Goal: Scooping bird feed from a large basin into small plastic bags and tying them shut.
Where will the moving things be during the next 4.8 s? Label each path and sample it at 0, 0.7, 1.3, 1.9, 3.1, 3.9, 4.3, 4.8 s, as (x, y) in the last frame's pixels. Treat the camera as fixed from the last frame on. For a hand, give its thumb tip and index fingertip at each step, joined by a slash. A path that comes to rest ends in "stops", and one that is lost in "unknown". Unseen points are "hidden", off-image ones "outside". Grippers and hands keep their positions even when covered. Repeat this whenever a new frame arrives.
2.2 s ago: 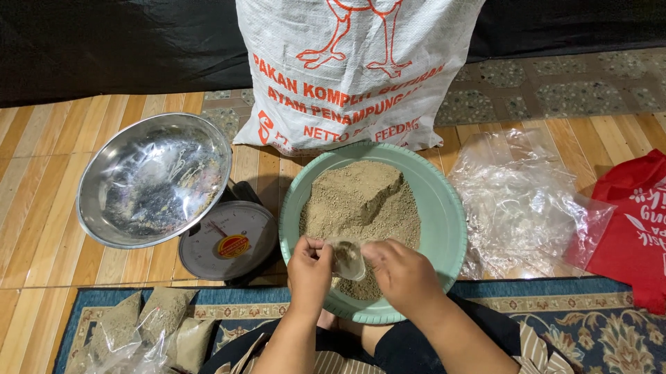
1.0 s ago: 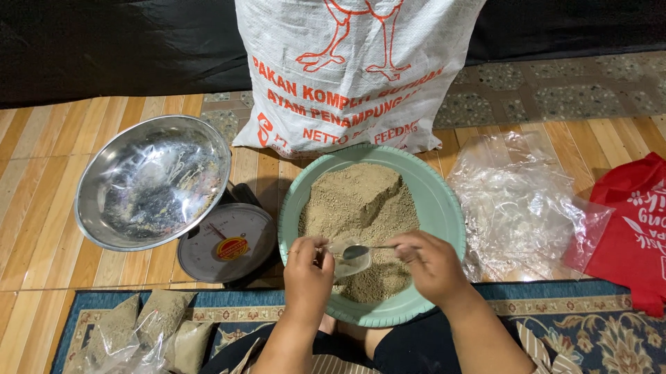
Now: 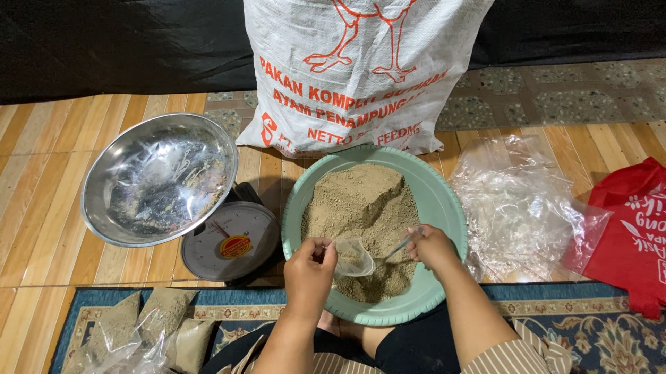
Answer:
metal spoon: (400, 247) (423, 234) (406, 238) (431, 227) (414, 242) (399, 241) (431, 222) (401, 247)
left hand: (332, 247)/(330, 245) (335, 246)/(333, 245) (335, 247)/(334, 246) (339, 256)/(331, 260) stops
right hand: (412, 231)/(406, 239) (453, 213)/(443, 220) (438, 222)/(428, 223) (466, 226)/(457, 226) (438, 219)/(425, 228) (433, 228)/(417, 232) (466, 221)/(452, 223) (416, 235)/(411, 235)

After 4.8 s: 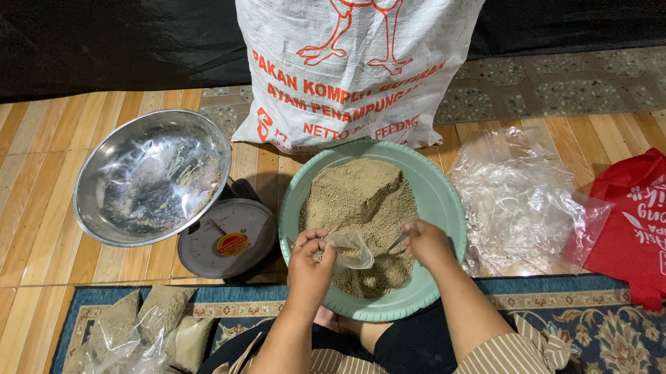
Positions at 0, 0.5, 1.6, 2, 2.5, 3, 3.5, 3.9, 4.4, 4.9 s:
metal spoon: (399, 241) (403, 242) (375, 244) (426, 220) (405, 246) (405, 249) (415, 239) (383, 235) (419, 232) (403, 250)
right hand: (413, 228)/(409, 229) (421, 224)/(414, 227) (389, 251)/(383, 243) (444, 213)/(439, 210) (412, 233)/(411, 232) (425, 225)/(415, 232) (451, 215)/(438, 218) (404, 243)/(397, 233) (433, 219)/(428, 218) (416, 231)/(414, 233)

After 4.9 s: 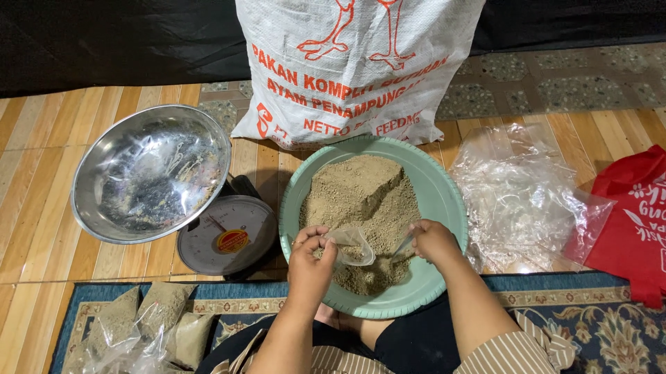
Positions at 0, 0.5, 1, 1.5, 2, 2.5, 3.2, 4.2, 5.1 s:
metal spoon: (403, 247) (407, 240) (423, 233) (381, 232) (431, 222) (404, 246) (417, 238) (429, 203) (387, 240)
right hand: (416, 228)/(414, 230) (431, 216)/(422, 221) (458, 205)/(447, 212) (409, 233)/(398, 227) (449, 209)/(445, 208) (416, 230)/(412, 234) (442, 214)/(435, 218) (460, 201)/(450, 201) (403, 233)/(396, 227)

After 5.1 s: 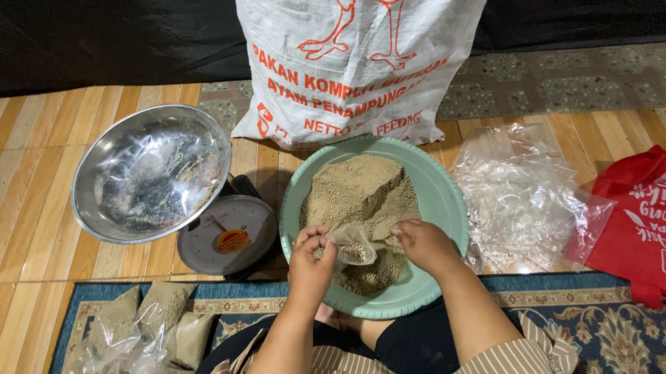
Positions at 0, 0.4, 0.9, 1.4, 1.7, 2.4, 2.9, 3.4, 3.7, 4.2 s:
small clear plastic bag: (353, 245) (354, 245) (353, 245) (353, 245) (353, 244) (353, 244) (352, 247) (321, 241) (325, 246) (360, 266)
metal spoon: (388, 239) (411, 225) (397, 232) (402, 245) (403, 244) (422, 230) (406, 227) (422, 215) (400, 245) hidden
left hand: (333, 242)/(332, 256) (335, 243)/(331, 256) (334, 242)/(331, 256) (333, 242)/(331, 256) (334, 242)/(330, 257) (334, 241)/(330, 256) (335, 241)/(332, 256) (295, 231)/(305, 237) (299, 237)/(297, 243) (329, 272)/(350, 271)
right hand: (404, 232)/(396, 226) (424, 217)/(419, 215) (411, 224)/(407, 218) (411, 231)/(411, 236) (415, 228)/(414, 236) (452, 205)/(442, 213) (445, 211)/(433, 216) (450, 221)/(446, 219) (410, 228)/(407, 223) (383, 250)/(379, 245)

